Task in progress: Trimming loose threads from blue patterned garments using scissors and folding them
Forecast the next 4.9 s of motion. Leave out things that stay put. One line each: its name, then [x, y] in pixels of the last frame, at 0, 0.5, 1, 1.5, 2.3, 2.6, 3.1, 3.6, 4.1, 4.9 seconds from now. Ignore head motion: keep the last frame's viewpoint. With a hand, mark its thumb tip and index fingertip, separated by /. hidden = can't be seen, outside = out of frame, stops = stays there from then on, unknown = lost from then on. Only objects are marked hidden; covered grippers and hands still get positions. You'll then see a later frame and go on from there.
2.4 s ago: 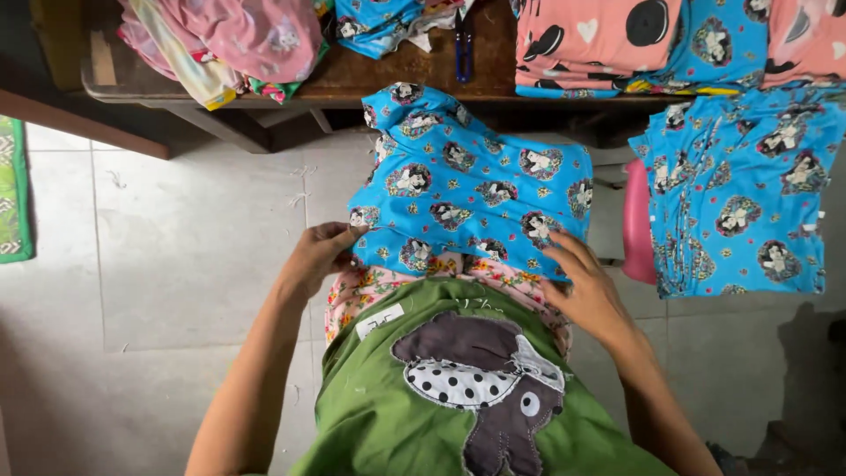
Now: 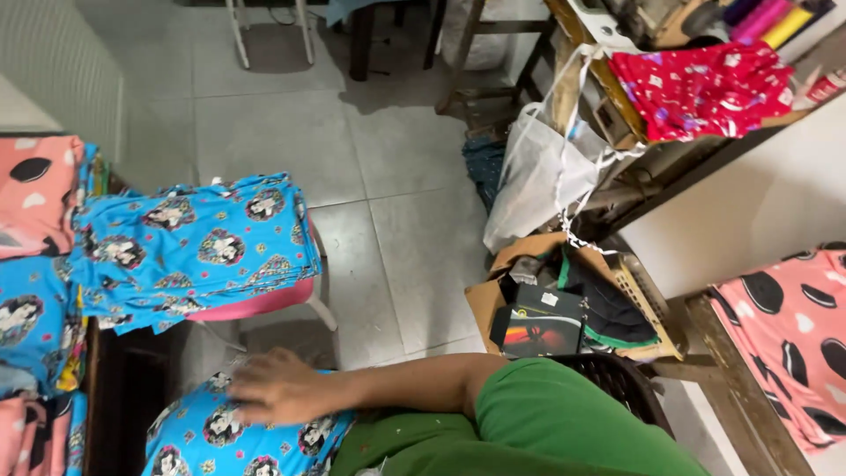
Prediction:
blue princess-print shirt: [245, 436] [282, 402] outside outside outside outside outside outside outside outside
blue princess-print shorts: [198, 245] [198, 245] [198, 245] [198, 245] [198, 245] [188, 246] [109, 358] outside outside outside
right hand: [241, 420]/[226, 397] [269, 472]/[221, 427] [213, 473]/[180, 438] [194, 429]/[194, 391] [275, 226]/[278, 224] [246, 226]/[258, 225] [135, 399]/[154, 408] outside outside outside

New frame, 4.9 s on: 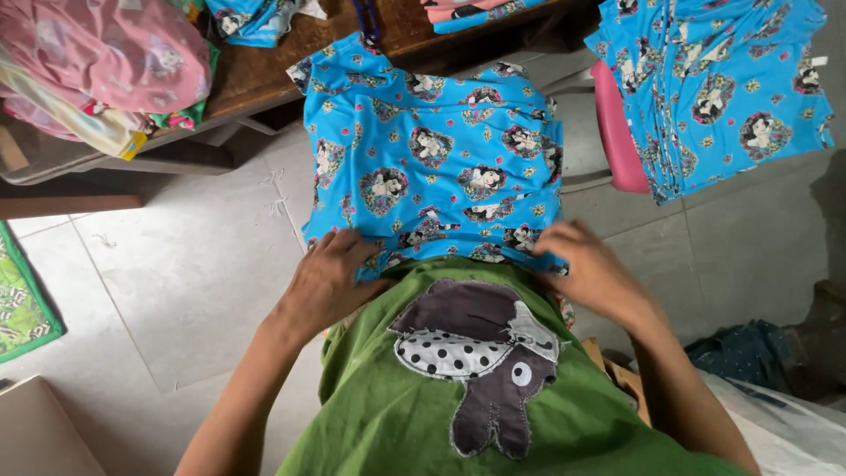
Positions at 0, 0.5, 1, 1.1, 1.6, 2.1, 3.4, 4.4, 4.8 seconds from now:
blue princess-print shirt: [383, 99] [434, 260] [431, 162] [429, 171] [432, 211] [403, 205] [408, 167] [361, 224] [279, 251]
left hand: [394, 285]/[380, 253] [330, 320]/[353, 303] [304, 157]/[342, 180] [343, 195]/[335, 201] [316, 226]/[318, 238] [299, 165]/[302, 159] [295, 94]/[296, 102] [474, 210]/[450, 153] [249, 174]/[315, 129]
right hand: [538, 274]/[533, 258] [581, 285]/[567, 288] [577, 176]/[580, 172] [576, 177]/[581, 179] [581, 197]/[577, 201] [392, 159]/[392, 153] [558, 100]/[565, 82] [552, 168]/[578, 144] [326, 196]/[353, 147]

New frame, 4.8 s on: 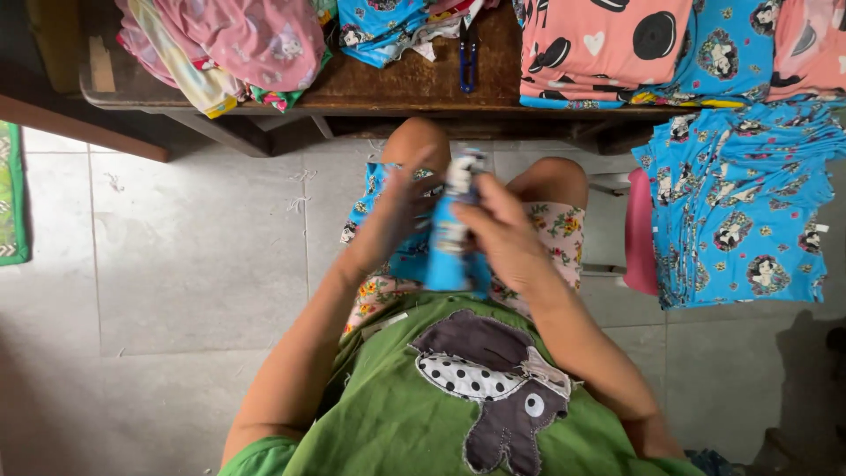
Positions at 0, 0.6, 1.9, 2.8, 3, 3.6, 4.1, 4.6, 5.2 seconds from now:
blue princess-print shirt: [436, 231] [418, 212] [596, 229] [613, 209] [621, 219] [562, 215] [576, 183] [576, 196] [551, 213]
dark blue thread snips: [468, 62] [468, 62] [468, 62] [468, 62] [468, 62] [468, 62] [466, 27] [454, 59] [568, 160]
left hand: [393, 162]/[437, 144] [384, 184]/[382, 147] [582, 211]/[553, 205] [637, 260]/[644, 231] [616, 215]/[629, 199] [571, 135]/[574, 130] [553, 127]/[552, 116] [552, 149]/[549, 131] [553, 138]/[557, 128]
right hand: [438, 201]/[462, 169] [456, 203]/[455, 202] [621, 251]/[622, 262] [656, 194]/[665, 197] [669, 188]/[693, 186] [576, 120]/[578, 107] [463, 29]/[479, 20] [467, 51]/[473, 56] [559, 146]/[562, 143]

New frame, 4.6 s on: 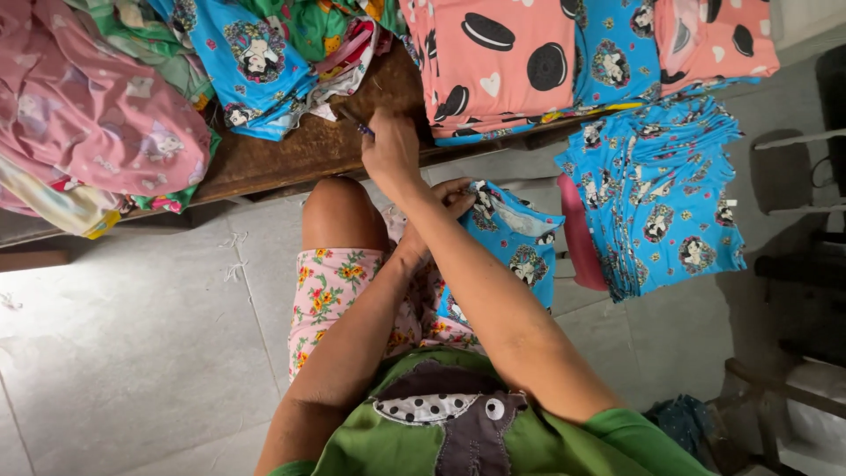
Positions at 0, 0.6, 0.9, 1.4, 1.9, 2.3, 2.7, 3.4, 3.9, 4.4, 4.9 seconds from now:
blue princess-print shirt: [513, 245] [491, 282] [488, 282] [490, 282] [485, 286] [524, 251] [539, 251] [546, 292] [575, 277] [584, 287] [704, 285]
dark blue thread snips: [358, 124] [497, 210] [497, 210] [499, 213] [484, 194] [376, 109] [382, 106] stops
left hand: [478, 203]/[472, 183] [476, 206]/[477, 196] [474, 211]/[475, 200] [475, 212]/[477, 204] [469, 207]/[469, 201] [509, 231]/[518, 222] [552, 272]/[556, 255] [540, 270]/[512, 250] [532, 275]/[521, 268] [466, 258]/[454, 232] [456, 250]/[454, 243]
right hand: [366, 131]/[374, 134] [482, 221]/[485, 216] [490, 220]/[490, 217] [490, 225]/[487, 223] [472, 201]/[470, 195] [387, 132]/[402, 91] [525, 267]/[538, 231] [590, 326]/[580, 308] [671, 323]/[590, 287] [611, 305]/[604, 294] [747, 296]/[750, 286]

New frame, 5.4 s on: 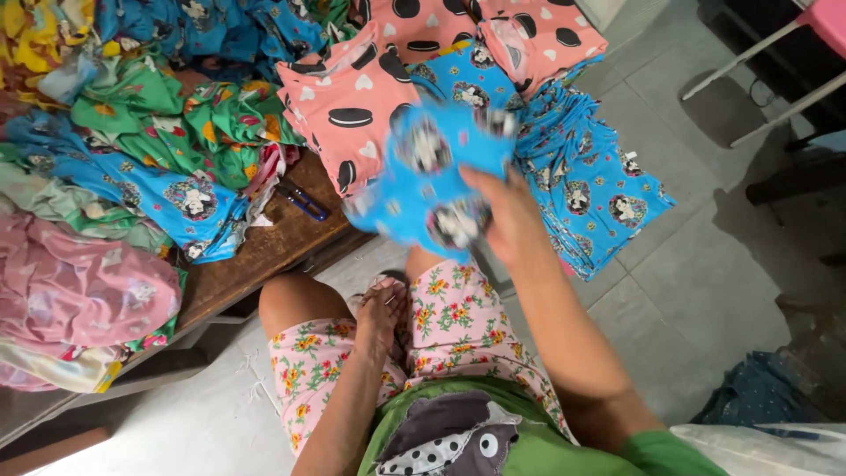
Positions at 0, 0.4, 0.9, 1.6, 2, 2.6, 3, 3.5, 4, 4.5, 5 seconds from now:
blue princess-print shirt: [434, 178] [433, 115] [528, 231] [547, 225] [535, 210] [378, 73] [403, 177] hidden hidden hidden hidden
stack of pink cookie-print shirts: [346, 112] [346, 112] [364, 113] [380, 96] [368, 87] outside [375, 99] [373, 97] [376, 104] [362, 111] [359, 113]
left hand: [390, 285]/[394, 282] [353, 237]/[346, 229] [352, 138]/[333, 175] [378, 103]/[367, 112] [359, 104]/[356, 110] outside [372, 124]/[359, 138] [373, 132]/[351, 137] [380, 131]/[381, 141] [361, 130]/[346, 136] [334, 179]/[350, 200]
right hand: [447, 168]/[468, 146] [443, 104]/[503, 119] [545, 227]/[564, 221] [575, 228]/[581, 214] [557, 210]/[564, 196] [408, 94]/[406, 81] [418, 147]/[402, 158] [444, 162]/[458, 162] [340, 71]/[355, 49] [336, 61]/[350, 57] [330, 87]/[327, 41]

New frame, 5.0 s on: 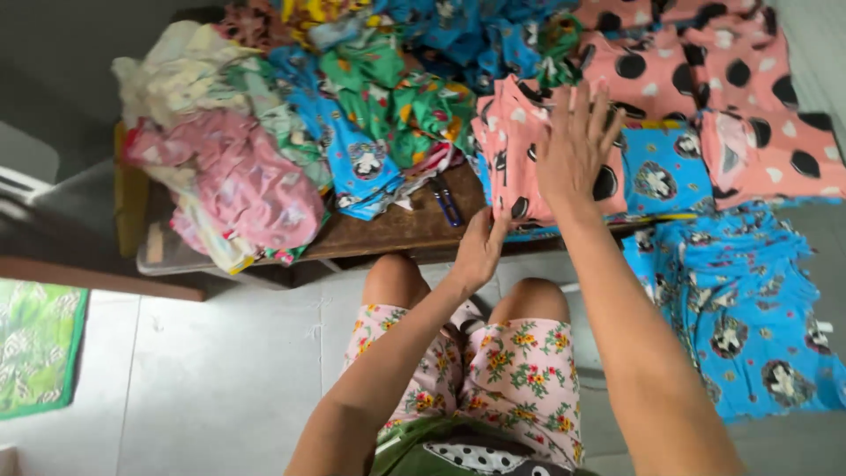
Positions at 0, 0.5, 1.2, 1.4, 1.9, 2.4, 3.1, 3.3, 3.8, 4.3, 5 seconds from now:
dark blue thread snips: [446, 201] [445, 199] [439, 309] [485, 375] [542, 446] [578, 370] [475, 438] [455, 460] [494, 406] [504, 362] [535, 362]
stack of pink cookie-print shirts: [549, 156] [541, 181] stops
blue princess-print shirt: [346, 145] [351, 148] [336, 225] [362, 294] [410, 344] [423, 376] [438, 384] [434, 379] [418, 370] [422, 373] [445, 402]
left hand: [505, 209]/[503, 231] [353, 206]/[350, 201] [387, 346]/[400, 342] [404, 422]/[410, 403] [362, 276]/[351, 265] [382, 354]/[402, 348] [369, 352]/[407, 362] [352, 338]/[406, 343] [318, 340]/[389, 359] [334, 346]/[386, 387] [416, 436]/[397, 465]
right hand: [542, 126]/[563, 86] [429, 237]/[432, 215] [373, 378]/[377, 310] [418, 418]/[416, 403] outside [490, 410]/[490, 374] [407, 461]/[421, 457] outside/[409, 472] [418, 432]/[419, 399] [426, 378]/[433, 370] [475, 375]/[469, 376]

